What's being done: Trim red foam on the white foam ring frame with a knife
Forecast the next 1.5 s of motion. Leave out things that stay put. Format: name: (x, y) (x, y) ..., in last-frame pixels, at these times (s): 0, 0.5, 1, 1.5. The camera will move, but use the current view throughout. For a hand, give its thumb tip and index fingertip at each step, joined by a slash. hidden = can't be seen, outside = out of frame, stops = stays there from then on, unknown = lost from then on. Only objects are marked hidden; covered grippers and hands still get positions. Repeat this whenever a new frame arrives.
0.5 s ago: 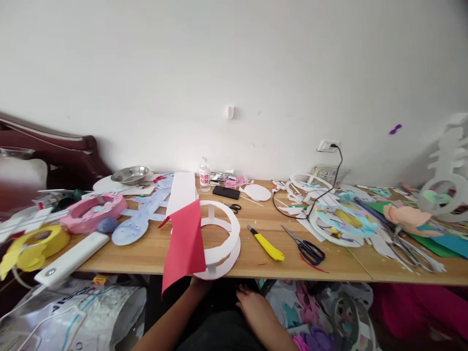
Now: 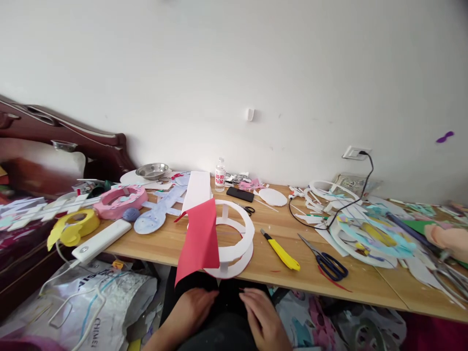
white foam ring frame: (229, 238) (228, 239) (201, 180) (187, 189)
left hand: (208, 303)/(220, 295) (180, 259)/(194, 243) unknown
right hand: (251, 308)/(239, 297) (245, 261)/(237, 246) (224, 175)/(220, 167) (231, 192)/(232, 187)

